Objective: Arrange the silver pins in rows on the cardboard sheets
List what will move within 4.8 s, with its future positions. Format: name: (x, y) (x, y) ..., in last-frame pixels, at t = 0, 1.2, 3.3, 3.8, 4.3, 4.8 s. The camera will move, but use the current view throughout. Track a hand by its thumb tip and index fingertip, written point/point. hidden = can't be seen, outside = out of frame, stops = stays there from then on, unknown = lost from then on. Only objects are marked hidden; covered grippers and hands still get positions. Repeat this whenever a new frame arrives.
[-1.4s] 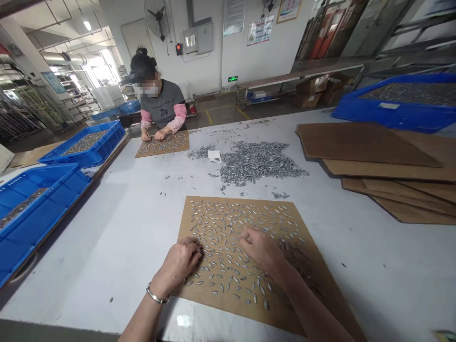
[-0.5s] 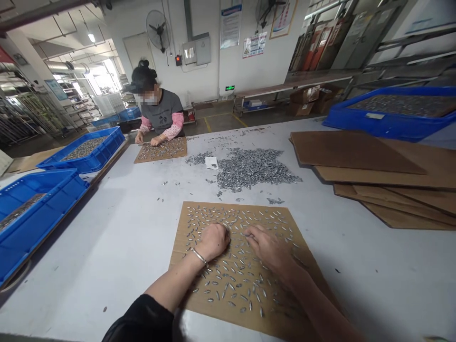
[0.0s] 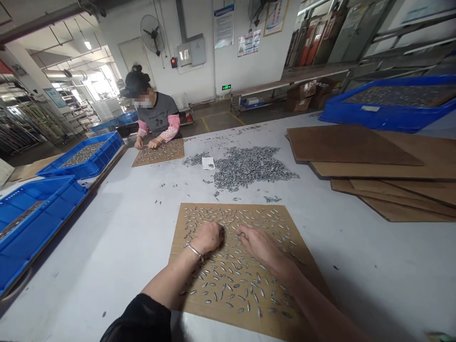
left hand: (217, 236)/(219, 238) (218, 227)/(218, 226) (180, 246)/(181, 257) (182, 247)/(183, 257) stops

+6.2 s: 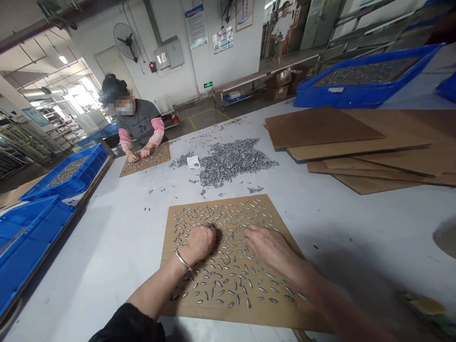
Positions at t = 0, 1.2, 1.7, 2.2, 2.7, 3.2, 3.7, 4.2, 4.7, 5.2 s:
left hand: (211, 236)/(212, 239) (215, 232)/(217, 236) (229, 227)/(230, 229) (228, 233)/(230, 236) (229, 236)/(232, 239) (220, 226)/(224, 230) (222, 229)/(227, 232) stops
right hand: (251, 237)/(249, 245) (243, 227)/(239, 230) (250, 226)/(245, 228) (252, 231)/(245, 234) (248, 230)/(243, 234) (243, 232)/(236, 232) (244, 231)/(237, 232) (248, 233)/(247, 239) (248, 229)/(247, 235) (245, 234)/(245, 240)

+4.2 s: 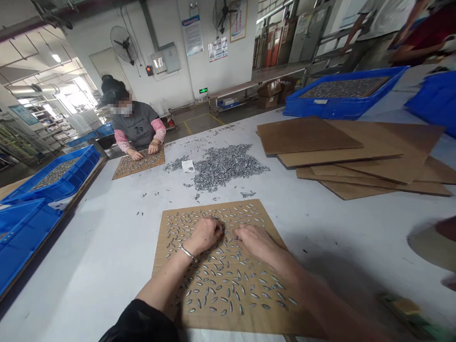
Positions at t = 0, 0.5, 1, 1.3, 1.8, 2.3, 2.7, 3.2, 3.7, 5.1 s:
left hand: (216, 232)/(221, 235) (214, 231)/(219, 235) (217, 233)/(221, 237) (217, 232)/(219, 237) (216, 233)/(220, 238) (227, 236)/(231, 241) (232, 239)/(234, 245) (233, 237)/(234, 243) (222, 228)/(225, 232) (223, 226)/(225, 231)
right hand: (242, 238)/(240, 244) (242, 234)/(241, 240) (238, 239)/(238, 245) (241, 235)/(241, 242) (241, 240)/(243, 246) (281, 241)/(275, 241) (280, 243)/(276, 246) (279, 242)/(270, 243) (266, 236)/(262, 241) (248, 229)/(247, 233)

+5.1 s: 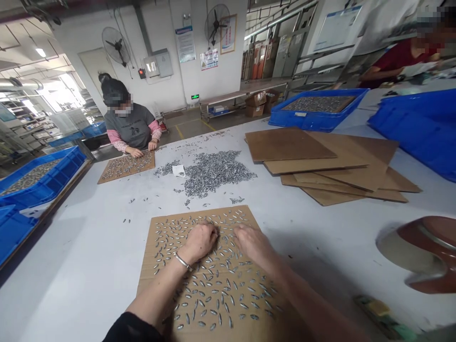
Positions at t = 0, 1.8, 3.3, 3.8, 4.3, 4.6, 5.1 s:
left hand: (213, 233)/(215, 238) (206, 232)/(208, 237) (175, 239)/(177, 244) (157, 263)/(158, 271) (156, 268)/(158, 275) (155, 269)/(156, 277) (162, 271)/(164, 279)
right hand: (237, 236)/(236, 240) (230, 221)/(231, 227) (243, 245)/(246, 254) (243, 252)/(242, 258) (243, 255)/(241, 260) (243, 255)/(241, 257) (231, 276)/(225, 277)

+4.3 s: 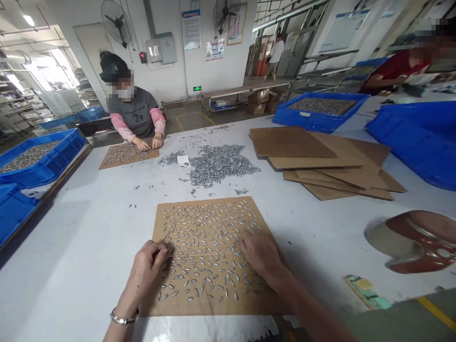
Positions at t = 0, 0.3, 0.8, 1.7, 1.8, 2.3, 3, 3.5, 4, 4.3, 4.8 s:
right hand: (246, 240)/(243, 245) (246, 240)/(244, 243) (234, 258)/(228, 259) (251, 244)/(248, 250) (249, 243)/(249, 251) (244, 239)/(242, 245) (240, 238)/(238, 243) (241, 243)/(239, 248) (240, 245)/(238, 253) (237, 243)/(235, 250) (228, 241)/(228, 248)

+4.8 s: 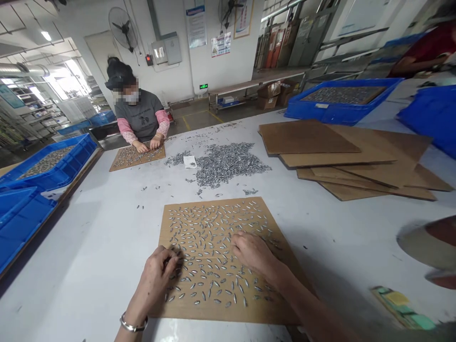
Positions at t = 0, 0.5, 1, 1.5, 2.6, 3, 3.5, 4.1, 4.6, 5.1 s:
left hand: (176, 255)/(178, 264) (177, 256)/(178, 264) (176, 255)/(177, 264) (170, 251)/(170, 260) (173, 251)/(173, 260) (173, 252)/(173, 261) (172, 253)/(173, 262) (172, 253)/(173, 263) (156, 245)/(154, 246) (156, 245)/(154, 246)
right hand: (236, 243)/(236, 251) (230, 241)/(229, 248) (233, 239)/(233, 247) (262, 235)/(262, 244) (244, 228)/(245, 234) (243, 225)/(245, 235) (238, 224)/(239, 229) (237, 229)/(240, 238) (287, 227)/(284, 235) (287, 240)/(285, 247)

